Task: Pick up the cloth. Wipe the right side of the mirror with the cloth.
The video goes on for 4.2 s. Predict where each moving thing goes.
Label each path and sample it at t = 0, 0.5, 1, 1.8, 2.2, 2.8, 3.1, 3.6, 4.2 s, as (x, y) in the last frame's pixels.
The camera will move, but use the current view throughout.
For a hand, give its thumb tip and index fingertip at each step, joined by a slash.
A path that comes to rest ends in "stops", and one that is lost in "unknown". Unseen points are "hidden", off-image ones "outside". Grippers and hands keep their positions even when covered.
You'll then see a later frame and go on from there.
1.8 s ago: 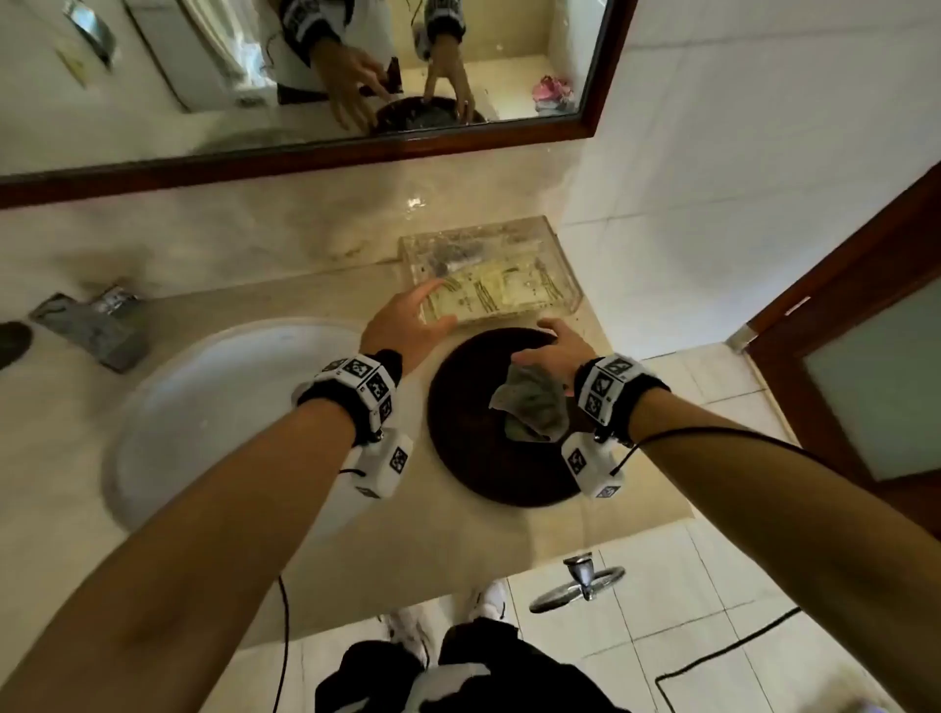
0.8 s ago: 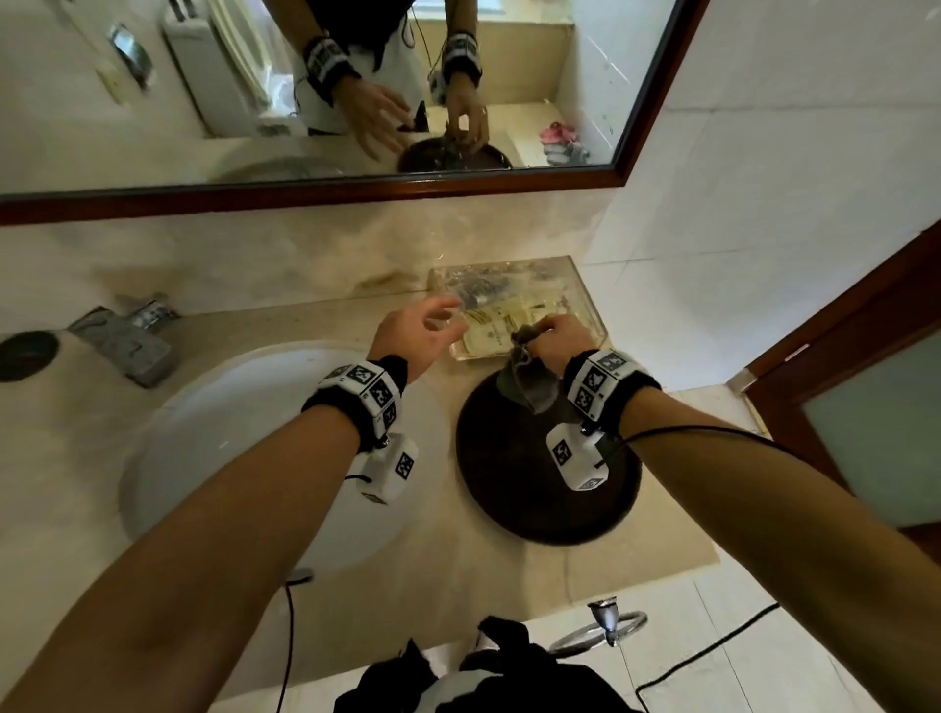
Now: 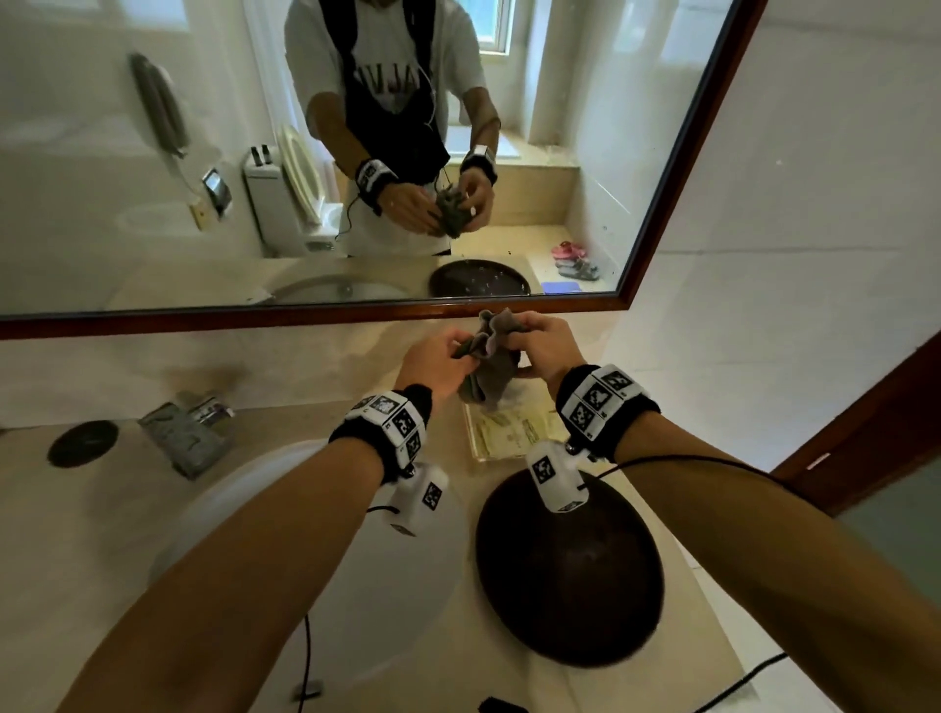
gray-green cloth: (491, 354) (464, 290) (505, 240) (673, 1) outside outside outside outside outside
left hand: (477, 356)/(476, 346) (460, 280)/(466, 275) (501, 226)/(498, 225) (594, 0)/outside outside outside outside outside outside
right hand: (502, 343)/(495, 323) (473, 303)/(474, 258) (495, 243)/(502, 216) (672, 14)/outside outside outside (585, 63)/(591, 30) outside outside

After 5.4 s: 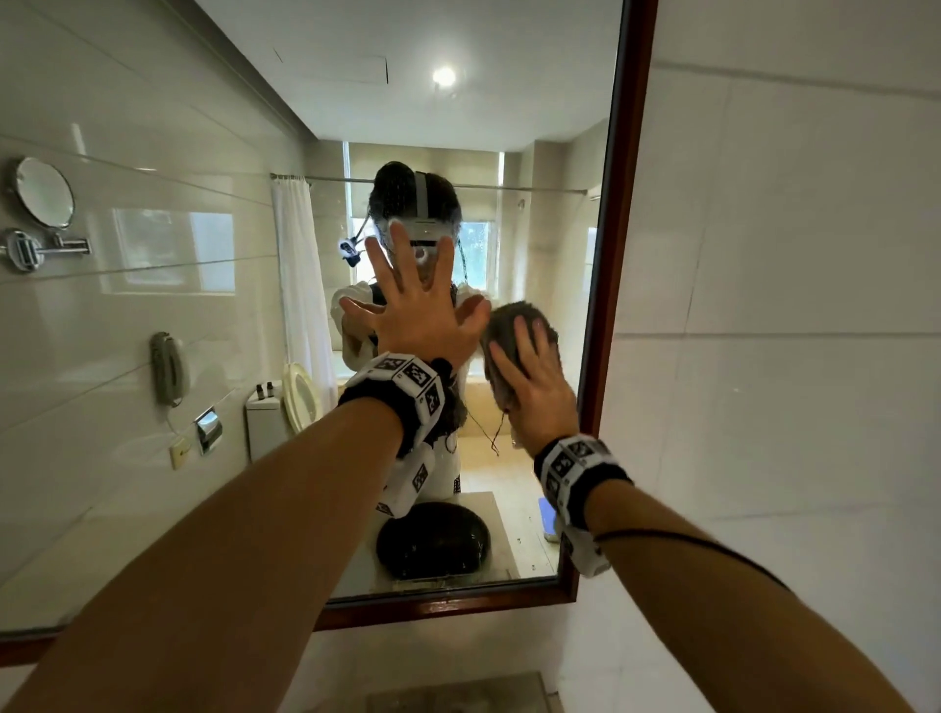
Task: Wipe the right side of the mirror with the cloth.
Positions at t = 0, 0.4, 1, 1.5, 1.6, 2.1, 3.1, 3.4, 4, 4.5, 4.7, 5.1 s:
gray-green cloth: (519, 347) (521, 318) (549, 297) (526, 350) (502, 305) (433, 301) (475, 333) (454, 443) (523, 325) (539, 460) (540, 456) (541, 313)
left hand: (486, 295)/(441, 234) (493, 310)/(439, 235) (489, 321)/(441, 245) (455, 355)/(419, 274) (437, 366)/(395, 273) (384, 371)/(371, 286) (402, 394)/(383, 324) (417, 418)/(402, 358) (453, 394)/(442, 331) (460, 402)/(442, 339) stops
right hand: (509, 392)/(494, 343) (532, 376)/(516, 318) (525, 335)/(535, 280) (527, 385)/(516, 339) (507, 345)/(497, 292) (421, 344)/(413, 289) (447, 371)/(453, 320) (436, 482)/(428, 440) (487, 356)/(504, 311) (500, 473)/(538, 442) (501, 470)/(539, 439) (503, 332)/(535, 295)

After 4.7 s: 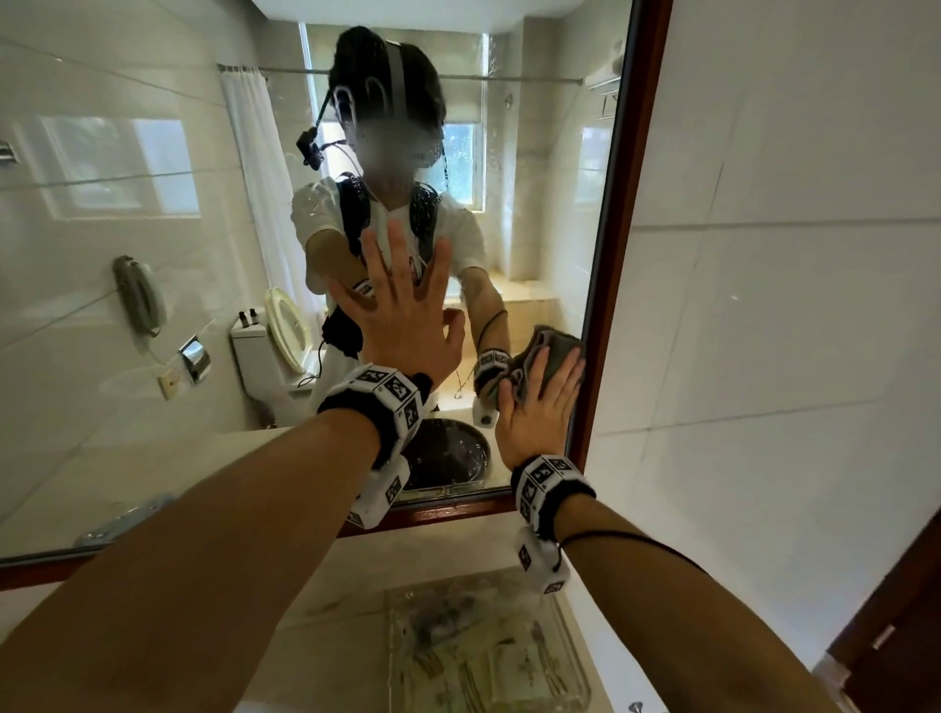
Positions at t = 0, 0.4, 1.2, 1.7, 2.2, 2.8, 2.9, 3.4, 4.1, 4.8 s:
gray-green cloth: (547, 365) (553, 203) (539, 369) (461, 257) (442, 417) (475, 295) (462, 333) (443, 464) (489, 332) (523, 311)
left hand: (462, 309)/(437, 237) (457, 309)/(432, 236) (435, 353)/(424, 282) (384, 370)/(382, 293) (385, 381)/(384, 310) (381, 386)/(385, 313) (379, 382)/(386, 311) (391, 430)/(398, 351) (409, 426)/(398, 352) (409, 430)/(399, 353)
right hand: (506, 381)/(546, 348) (508, 227)/(545, 181) (500, 389)/(533, 352) (429, 299)/(431, 252) (443, 450)/(412, 423) (446, 333)/(447, 291) (439, 367)/(436, 328) (453, 489)/(413, 469) (459, 367)/(461, 327) (493, 342)/(501, 299)

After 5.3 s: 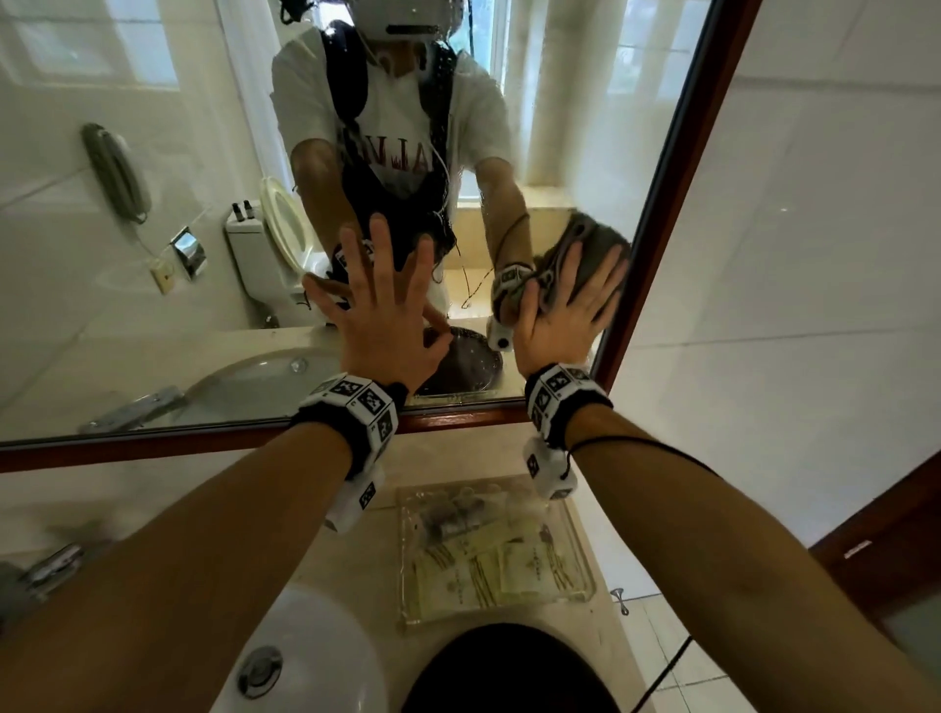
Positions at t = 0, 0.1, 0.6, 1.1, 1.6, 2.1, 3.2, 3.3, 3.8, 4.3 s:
gray-green cloth: (585, 265) (574, 314) (582, 235) (574, 322) (548, 388) (535, 394) (356, 413) (358, 411) (516, 376) (347, 387)
left hand: (457, 334)/(418, 236) (459, 337)/(418, 237) (459, 336)/(419, 236) (459, 336)/(418, 238) (459, 335)/(418, 240) (458, 334)/(415, 245) (253, 358)/(240, 274) (260, 356)/(241, 268) (300, 348)/(260, 272) (203, 354)/(171, 284)
right hand: (535, 280)/(582, 243) (531, 325)/(580, 297) (535, 259)/(571, 214) (538, 340)/(574, 306) (520, 395)/(561, 378) (533, 413)/(553, 377) (349, 440)/(378, 398) (347, 436)/(382, 396) (506, 371)/(547, 382) (319, 374)/(374, 383)

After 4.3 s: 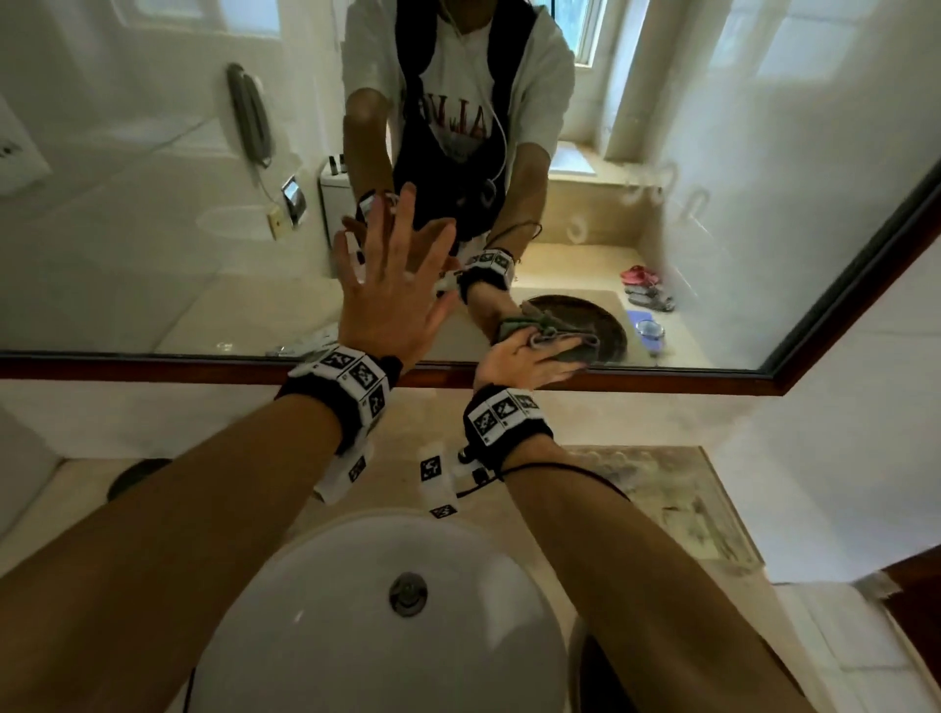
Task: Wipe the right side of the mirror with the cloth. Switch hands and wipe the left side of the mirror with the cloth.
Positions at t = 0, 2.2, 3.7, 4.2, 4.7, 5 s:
gray-green cloth: (551, 340) (592, 307) (537, 334) (475, 329) (354, 305) (327, 304)
left hand: (460, 292)/(447, 220) (384, 302)/(383, 223) (316, 290)/(275, 199) (308, 287)/(273, 200) (285, 304)/(272, 214) (309, 332)/(309, 271)
right hand: (531, 324)/(573, 339) (597, 277)/(617, 297) (543, 310)/(569, 344) (474, 303)/(501, 345) (374, 281)/(353, 271) (347, 293)/(317, 295)

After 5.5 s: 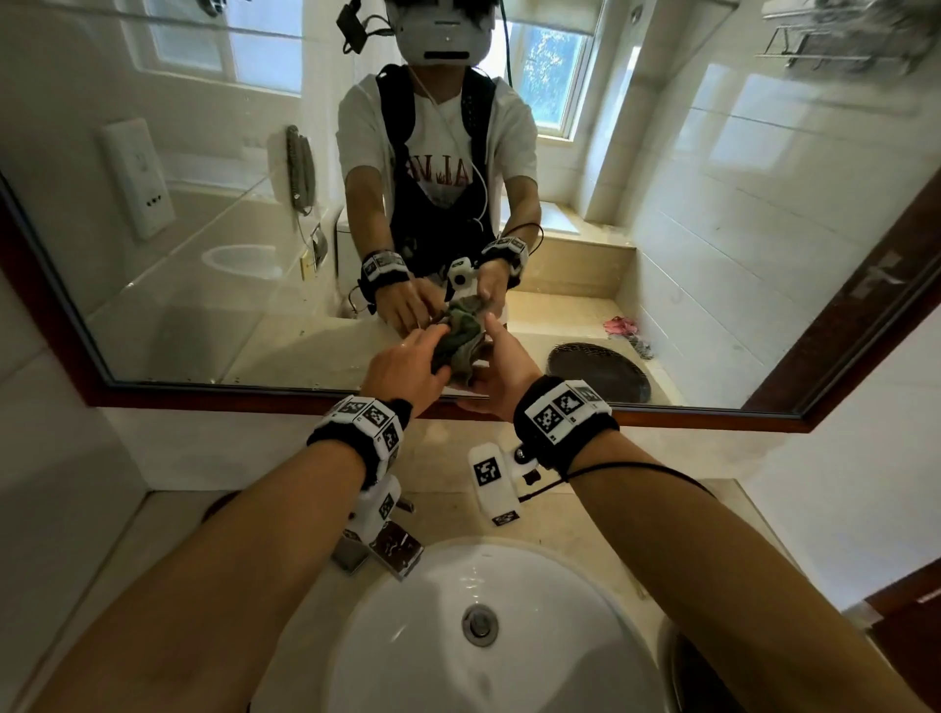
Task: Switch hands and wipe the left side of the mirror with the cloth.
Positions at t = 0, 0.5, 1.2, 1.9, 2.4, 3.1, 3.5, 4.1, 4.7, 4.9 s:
gray-green cloth: (462, 341) (478, 301) (471, 344) (454, 332) (421, 366) (394, 301) (376, 386) (344, 290) (336, 344) (316, 274)
left hand: (450, 365)/(443, 325) (465, 320)/(461, 280) (459, 364)/(467, 350) (435, 351)/(441, 330) (406, 387)/(416, 374) (380, 311)/(388, 300) (368, 392)/(376, 382) (336, 312)/(342, 303) (324, 350)/(329, 341) (303, 289)/(306, 285)
right hand: (484, 317)/(455, 342) (517, 313)/(508, 259) (498, 288)/(498, 238) (480, 301)/(497, 245) (462, 350)/(474, 303) (458, 359)/(466, 293) (396, 301)/(369, 232) (369, 284)/(358, 227) stops

